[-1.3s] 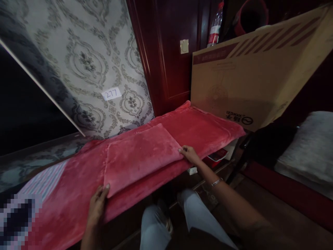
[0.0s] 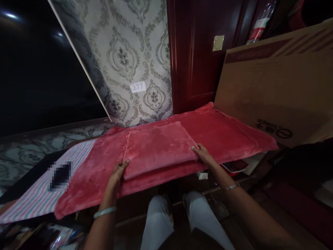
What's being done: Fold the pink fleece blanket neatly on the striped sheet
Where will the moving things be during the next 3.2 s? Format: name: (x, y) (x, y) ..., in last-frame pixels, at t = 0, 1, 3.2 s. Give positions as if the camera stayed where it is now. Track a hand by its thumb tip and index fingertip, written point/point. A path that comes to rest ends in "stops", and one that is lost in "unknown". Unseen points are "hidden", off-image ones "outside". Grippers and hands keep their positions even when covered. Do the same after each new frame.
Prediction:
left hand: (130, 161)/(127, 165) (129, 157)/(127, 155) unknown

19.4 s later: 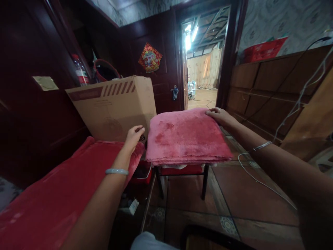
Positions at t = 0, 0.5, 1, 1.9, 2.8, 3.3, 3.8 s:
folded pink fleece blanket: (186, 137) (156, 161) stops
left hand: (146, 128)/(144, 127) (103, 184)/(105, 182) unknown
right hand: (204, 112)/(205, 113) (179, 141)/(173, 131) (92, 238)/(85, 239) (93, 247)/(89, 239) (89, 245)/(83, 242) outside outside

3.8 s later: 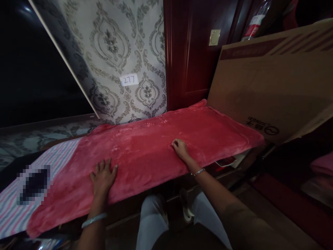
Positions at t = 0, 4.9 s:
large coral-pink fleece blanket: (153, 149) (159, 157)
left hand: (115, 165)/(109, 160) (3, 248)/outside

